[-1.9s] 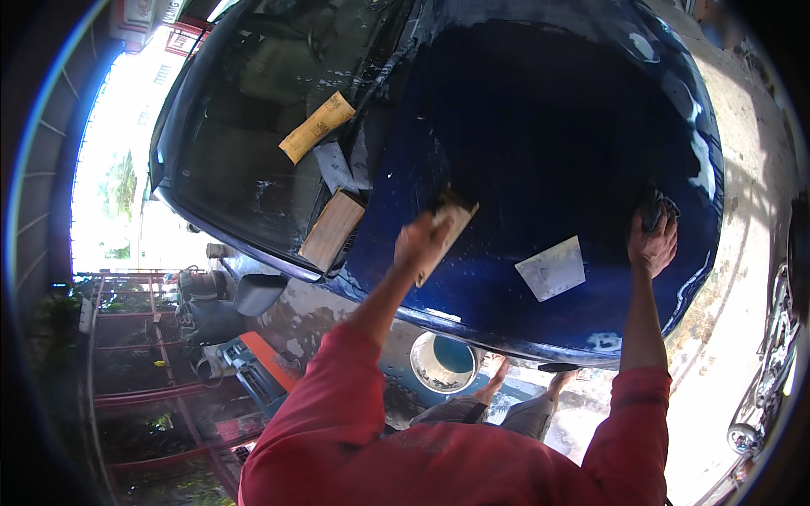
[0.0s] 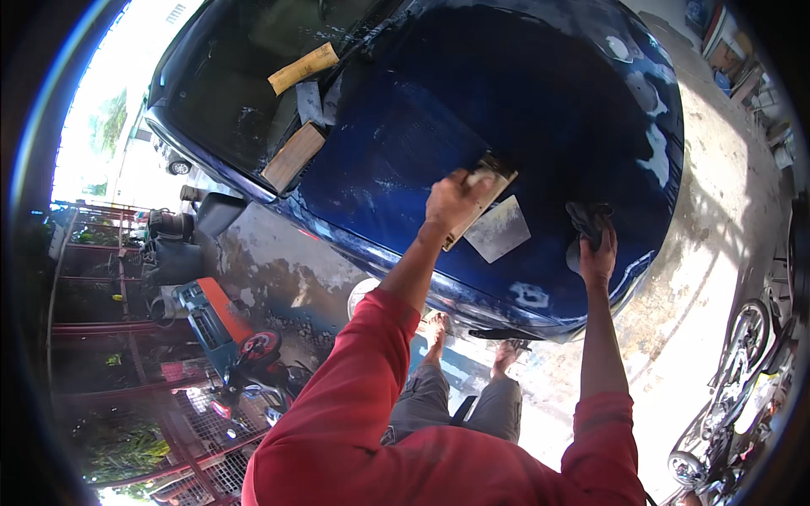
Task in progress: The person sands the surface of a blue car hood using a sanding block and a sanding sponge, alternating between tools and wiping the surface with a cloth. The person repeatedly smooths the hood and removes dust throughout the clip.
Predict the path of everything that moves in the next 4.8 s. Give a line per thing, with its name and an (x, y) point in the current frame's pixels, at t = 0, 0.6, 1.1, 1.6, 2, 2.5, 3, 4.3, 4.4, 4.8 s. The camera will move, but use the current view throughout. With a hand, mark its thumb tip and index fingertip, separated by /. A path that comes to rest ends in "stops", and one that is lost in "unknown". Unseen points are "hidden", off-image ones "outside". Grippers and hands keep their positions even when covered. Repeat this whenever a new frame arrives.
wooden sanding block with handle: (480, 200) (402, 166) (470, 157) (455, 162) (442, 167) (427, 185) (399, 176) (341, 167) (383, 174) (343, 171)
dark gray cloth: (589, 223) (412, 231) (380, 301) (416, 307) (364, 320) (319, 198) (309, 212) (324, 217) stops
left hand: (489, 180)/(470, 183) (375, 226)/(398, 207) (382, 297)/(387, 303) (423, 306)/(418, 307) (345, 320)/(362, 306) (329, 193)/(316, 193) (319, 203)/(308, 220) (336, 206)/(323, 227) stops
right hand: (581, 229)/(599, 209) (425, 215)/(440, 183) (459, 140)/(482, 126) (449, 121)/(480, 116) (448, 148)/(458, 156) (427, 185)/(446, 178) (392, 171)/(410, 164) (347, 171)/(363, 153) (382, 178)/(393, 161) (349, 173)/(369, 159)

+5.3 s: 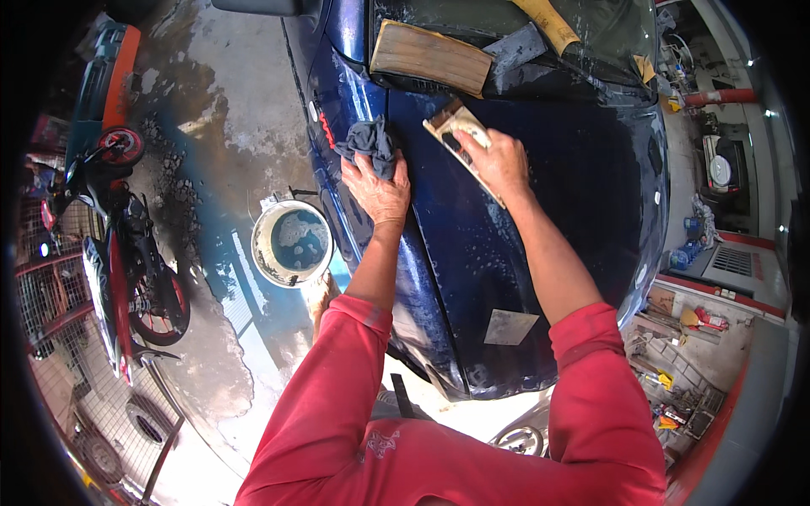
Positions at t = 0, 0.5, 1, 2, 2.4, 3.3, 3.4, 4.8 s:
wooden sanding block with handle: (466, 144) (465, 145) (462, 132) (469, 136) (497, 197) (509, 230) (510, 228) (489, 207)
right hand: (464, 152)/(485, 158) (464, 147)/(484, 159) (459, 137)/(483, 143) (470, 142)/(491, 151) (488, 191)/(503, 191) (498, 217)/(511, 219) (498, 215)/(511, 216) (484, 206)/(502, 202)

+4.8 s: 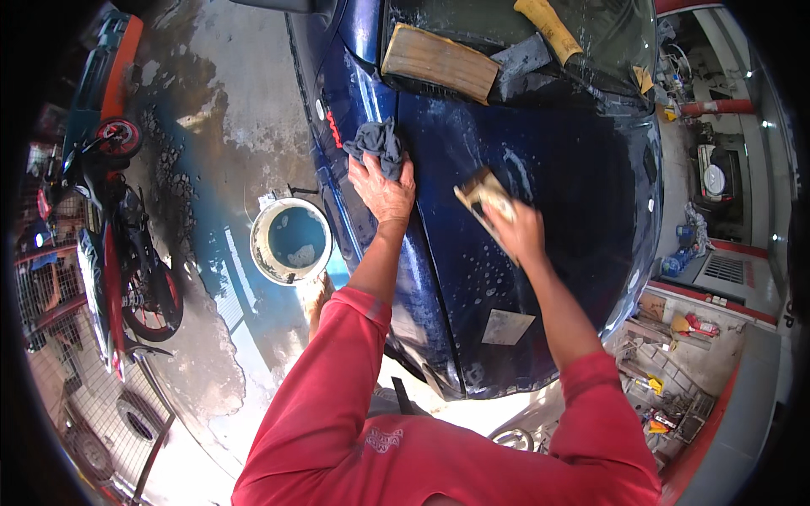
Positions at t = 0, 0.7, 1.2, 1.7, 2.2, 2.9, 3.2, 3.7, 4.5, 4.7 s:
wooden sanding block with handle: (491, 210) (510, 229) (513, 249) (520, 257) (514, 244) (512, 184) (510, 243) (523, 231) (557, 194) (521, 197)
dark gray cloth: (377, 147) (379, 147) (378, 148) (376, 147) (378, 148) (374, 148) (372, 146) (364, 147) stops
left hand: (406, 158)/(367, 148) (406, 158)/(368, 148) (407, 157)/(367, 147) (405, 156)/(367, 148) (407, 157)/(367, 148) (401, 158)/(362, 152) (400, 155)/(361, 152) (394, 157)/(353, 149) stops
right hand: (486, 208)/(503, 205) (501, 217)/(513, 218) (502, 239)/(514, 233) (510, 249)/(522, 245) (502, 228)/(513, 226) (509, 176)/(521, 184) (505, 233)/(519, 240) (523, 221)/(533, 233) (558, 180)/(560, 196) (518, 189)/(526, 202)

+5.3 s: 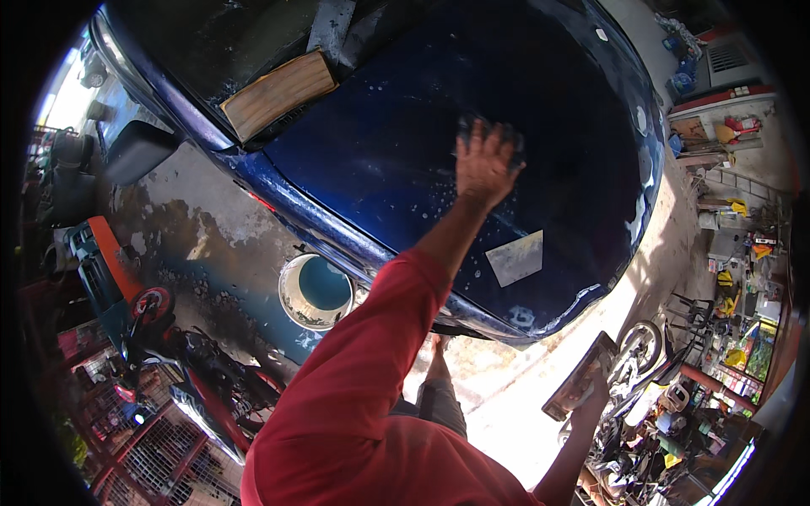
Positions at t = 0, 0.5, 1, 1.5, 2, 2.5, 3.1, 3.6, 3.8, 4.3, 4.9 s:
wooden sanding block with handle: (581, 376) (569, 339) (581, 323) (535, 231) (530, 236) (525, 237) stops
dark gray cloth: (491, 145) (506, 163) stops
flat gray scraper sheet: (516, 258) (516, 258) (515, 252) (343, 236) (314, 116) (334, 111) (367, 106) (374, 103) (374, 97) (371, 124) (372, 96)
left hand: (518, 167)/(509, 141) (524, 194)/(525, 155) (514, 271)/(503, 229) (343, 230)/(334, 221) (317, 115)/(307, 93) (333, 122)/(332, 111) (379, 111)/(373, 99) (381, 102)/(376, 92) (377, 100)/(370, 91) (369, 129)/(366, 118) (373, 102)/(368, 94)
right hand: (598, 367)/(590, 366) (584, 332)/(579, 327) (594, 312)/(591, 308) (547, 209)/(546, 219) (541, 209)/(539, 230) (540, 207)/(540, 229) (540, 204)/(539, 223) stops

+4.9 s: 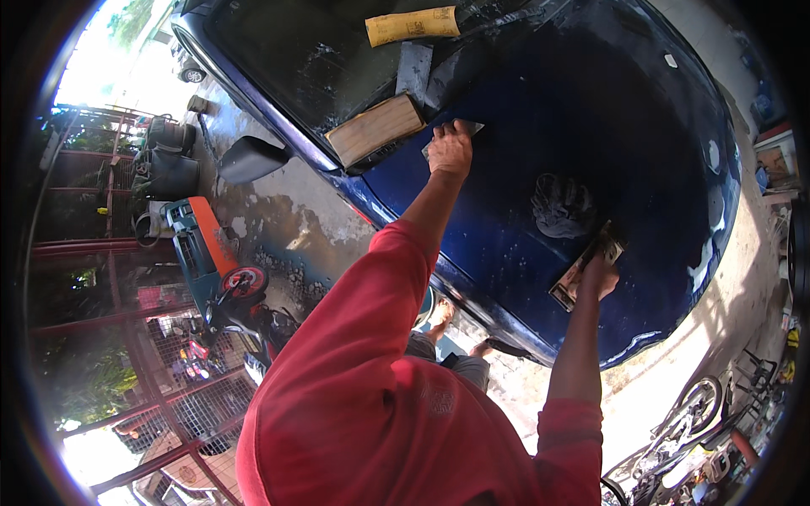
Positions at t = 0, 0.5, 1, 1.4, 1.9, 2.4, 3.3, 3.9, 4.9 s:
flat gray scraper sheet: (456, 134) (449, 120) (410, 102) (443, 151) (451, 145) (400, 156) (435, 134) (405, 150) (439, 155)
left hand: (457, 139)/(453, 132) (453, 130)/(447, 121) (416, 99)/(415, 98) (439, 160)/(435, 153) (446, 139)/(441, 133) (408, 156)/(400, 141) (424, 129)/(417, 118) (418, 155)/(422, 147) (446, 166)/(440, 144)

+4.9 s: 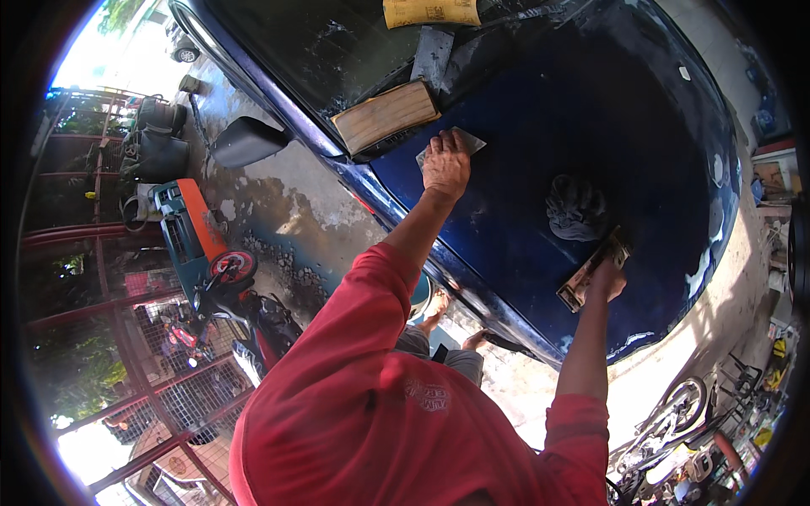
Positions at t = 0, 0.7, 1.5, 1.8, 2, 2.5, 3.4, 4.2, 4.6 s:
flat gray scraper sheet: (452, 147) (439, 154) (443, 152) (444, 150) (445, 146) (442, 138) (437, 141) (472, 101) (488, 154)
left hand: (458, 158)/(453, 135) (445, 159)/(452, 135) (448, 156)/(456, 133) (449, 148)/(456, 128) (451, 152)/(457, 130) (449, 148)/(457, 126) (428, 139)/(422, 127) (472, 96)/(465, 89) (489, 158)/(489, 146)

